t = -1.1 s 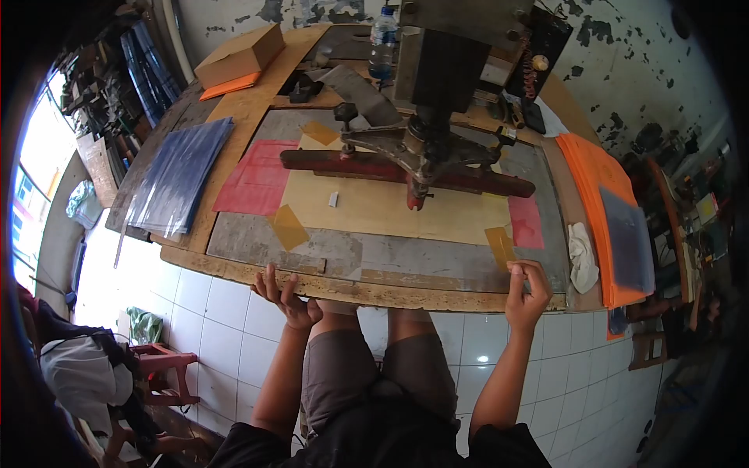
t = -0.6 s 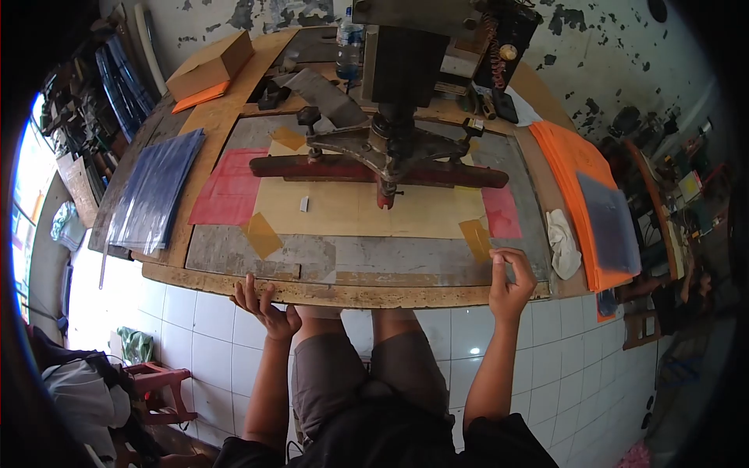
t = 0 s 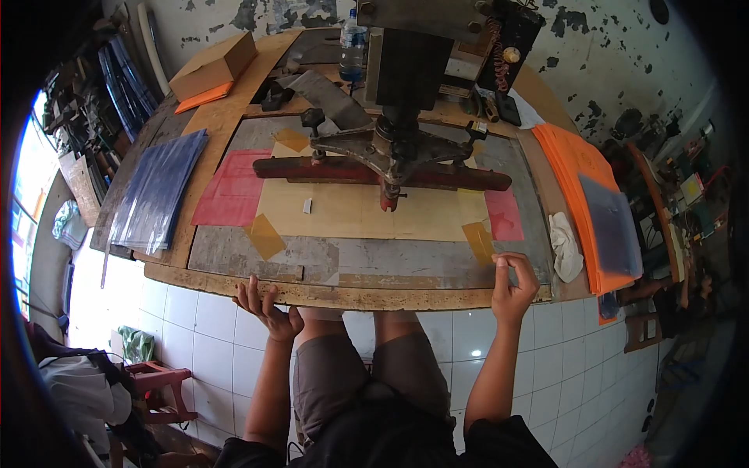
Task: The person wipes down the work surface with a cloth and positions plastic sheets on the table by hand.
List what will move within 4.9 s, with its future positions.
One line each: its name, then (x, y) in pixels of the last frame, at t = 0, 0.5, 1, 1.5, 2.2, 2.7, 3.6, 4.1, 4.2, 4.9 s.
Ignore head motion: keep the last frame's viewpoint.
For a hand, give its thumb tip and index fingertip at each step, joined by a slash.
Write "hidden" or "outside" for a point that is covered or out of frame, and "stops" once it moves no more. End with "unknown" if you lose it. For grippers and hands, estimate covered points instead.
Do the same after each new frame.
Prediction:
clear plastic sheet: (417, 275) (417, 275) (416, 276) (408, 287) (400, 287) (382, 296) (413, 259) (423, 261) stops
left hand: (291, 307)/(270, 286) (291, 307)/(269, 286) (292, 306)/(270, 286) (291, 302)/(271, 285) (291, 301)/(272, 285) (289, 305)/(272, 285) (355, 239)/(354, 214) (350, 217)/(346, 199) (348, 219)/(344, 199) (350, 226)/(341, 218)
right hand: (501, 258)/(499, 261) (502, 258)/(500, 260) (497, 260)/(498, 260) (406, 330)/(412, 302) (420, 306)/(401, 287) (429, 325)/(409, 307) (459, 239)/(460, 219) (479, 212)/(481, 196) (483, 211)/(484, 196) (490, 212)/(506, 187)

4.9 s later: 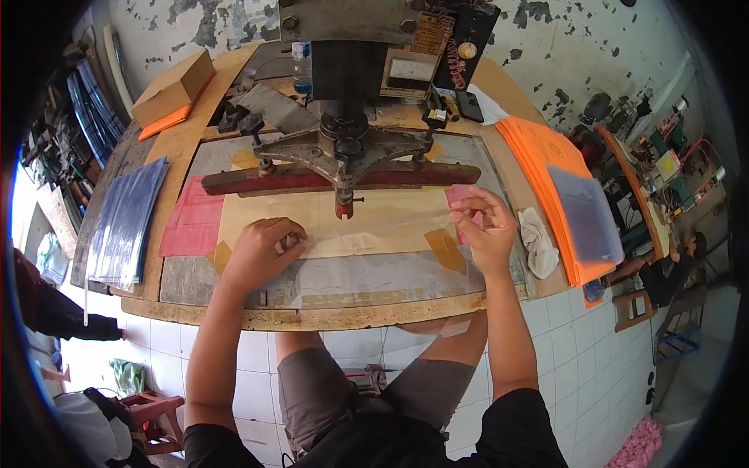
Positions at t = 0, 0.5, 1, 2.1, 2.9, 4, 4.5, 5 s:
clear plastic sheet: (389, 274) (391, 275) (396, 274) (397, 273) (379, 256) (370, 255) (371, 256) (349, 239)
left hand: (307, 246)/(298, 238) (308, 246)/(298, 241) (310, 251)/(301, 245) (309, 251)/(301, 245) (283, 220)/(289, 203) (271, 210)/(273, 196) (271, 210)/(279, 202) (272, 213)/(269, 198)
right hand: (451, 217)/(466, 189) (458, 222)/(475, 190) (465, 232)/(485, 200) (471, 234)/(492, 208) (467, 206)/(466, 197) (468, 207)/(466, 204) (468, 212)/(464, 205) (470, 261)/(446, 235)

